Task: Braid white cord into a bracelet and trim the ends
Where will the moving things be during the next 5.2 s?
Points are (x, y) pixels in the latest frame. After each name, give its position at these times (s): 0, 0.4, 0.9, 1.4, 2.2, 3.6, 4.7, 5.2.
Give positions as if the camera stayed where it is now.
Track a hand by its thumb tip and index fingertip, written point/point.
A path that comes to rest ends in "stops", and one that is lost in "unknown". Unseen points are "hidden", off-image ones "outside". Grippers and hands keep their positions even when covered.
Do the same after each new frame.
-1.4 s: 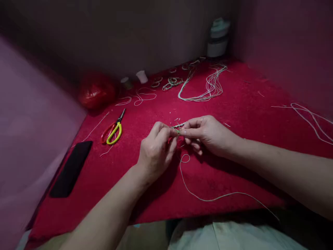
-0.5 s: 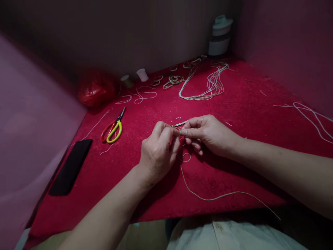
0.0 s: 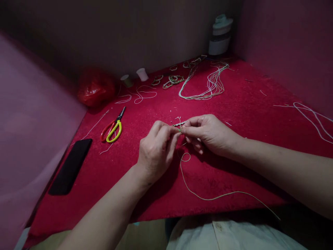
small green and white braided cord piece: (181, 129) (182, 124) (183, 121) (183, 122) (179, 126) (180, 129) (180, 126) (181, 126)
left hand: (176, 134)/(177, 134) (183, 134)/(180, 137) (165, 123)/(160, 124) (176, 127)/(179, 132) (179, 130)/(178, 138) (181, 137)/(179, 133) (173, 127)/(171, 130) (173, 128)/(171, 132)
right hand: (180, 130)/(188, 139) (182, 123)/(191, 130) (185, 122)/(192, 125) (183, 121)/(191, 127) (181, 126)/(188, 133) (183, 130)/(187, 136) (182, 128)/(190, 134) (183, 127)/(192, 133)

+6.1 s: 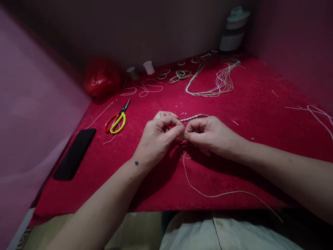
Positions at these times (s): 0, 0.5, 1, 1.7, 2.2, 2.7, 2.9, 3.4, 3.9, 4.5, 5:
small green and white braided cord piece: (183, 138) (182, 141) (186, 127) (185, 127) (186, 126) (186, 126) (185, 127) (186, 128) (187, 128) (182, 124) (183, 125)
left hand: (183, 127)/(184, 132) (174, 117)/(171, 117) (186, 133)/(184, 137) (188, 127)/(184, 133) (188, 129)/(186, 129) (189, 130)/(183, 131) (188, 131)/(181, 132) (187, 132)/(183, 133) (190, 128)/(184, 133) (186, 125)/(179, 130) (187, 125)/(180, 132)
right hand: (187, 139)/(191, 142) (184, 141)/(190, 144) (186, 127)/(193, 132) (186, 129)/(188, 133) (184, 125)/(194, 132) (187, 121)/(192, 123) (187, 122)/(192, 123) (188, 123)/(192, 125) (186, 122)/(192, 125) (200, 112)/(204, 108) (193, 121)/(188, 120)

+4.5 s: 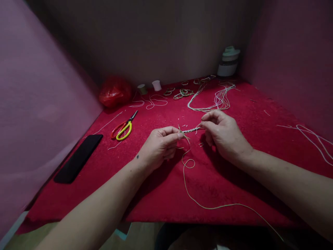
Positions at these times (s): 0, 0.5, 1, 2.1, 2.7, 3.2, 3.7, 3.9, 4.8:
left hand: (187, 134)/(181, 139) (188, 135)/(182, 141) (187, 137)/(183, 142) (189, 140)/(183, 143) (184, 138)/(186, 138) (184, 137)/(183, 139) (186, 137)/(184, 135) (193, 140)/(192, 137) (189, 139)/(188, 139)
right hand: (200, 125)/(203, 121) (194, 131)/(189, 130) (187, 135)/(192, 140) (186, 138)/(191, 140) (186, 136)/(193, 142) (186, 137)/(190, 139) (189, 139)/(191, 146) (191, 137)/(190, 142) (187, 139)/(191, 142)

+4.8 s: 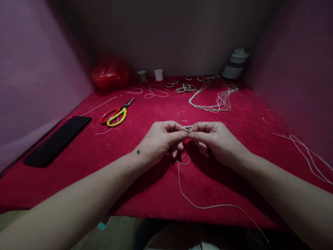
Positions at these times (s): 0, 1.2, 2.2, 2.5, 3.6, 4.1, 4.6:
small green and white braided cord piece: (188, 131) (187, 128) (186, 129) (187, 129) (181, 126) (182, 128) (186, 129)
left hand: (189, 135)/(187, 135) (186, 134)/(189, 136) (189, 131)/(183, 133) (189, 132)/(185, 133) (182, 128)/(176, 133) (183, 130)/(180, 132) (185, 133)/(181, 136)
right hand: (187, 134)/(190, 138) (186, 128)/(189, 136) (186, 130)/(191, 138) (186, 131)/(192, 138) (198, 129)/(200, 135) (189, 129)/(189, 119) (190, 127)/(191, 121)

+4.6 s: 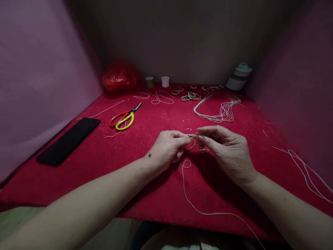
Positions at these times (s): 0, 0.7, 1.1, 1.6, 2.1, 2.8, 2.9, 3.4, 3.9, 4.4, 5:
small green and white braided cord piece: (193, 138) (192, 138) (192, 139) (192, 140) (191, 140) (191, 141) (191, 142) (192, 142) (194, 147) stops
left hand: (191, 141)/(187, 144) (192, 140)/(187, 143) (191, 142)/(189, 144) (192, 142)/(188, 145) (192, 143)/(188, 145) (192, 149)/(195, 151) (192, 149)/(195, 152) (192, 149)/(193, 154) (192, 148)/(191, 150) (194, 147)/(189, 150) (194, 146)/(188, 151)
right hand: (197, 137)/(198, 132) (198, 135)/(199, 130) (198, 136)/(198, 139) (196, 141)/(193, 139) (193, 146)/(194, 140) (189, 142)/(191, 141) (187, 142)/(190, 142) (190, 138)/(195, 147) (196, 134)/(196, 139) (193, 139)/(195, 143) (194, 140)/(194, 142)

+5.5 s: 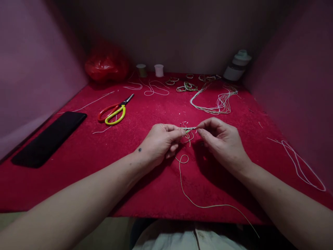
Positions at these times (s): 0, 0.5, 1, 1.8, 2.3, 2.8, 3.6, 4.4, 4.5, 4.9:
left hand: (187, 132)/(180, 139) (184, 132)/(177, 136) (186, 132)/(182, 135) (189, 131)/(186, 137) (188, 130)/(183, 137) (190, 132)/(183, 140) (191, 133)/(187, 139) stops
right hand: (198, 129)/(198, 131) (192, 137)/(189, 140) (186, 135)/(188, 137) (187, 137)/(191, 135) (189, 137)/(191, 134) (185, 139)/(188, 146) (192, 135)/(193, 139) (190, 138)/(190, 143) (191, 142)/(190, 143) (186, 141)/(190, 142)

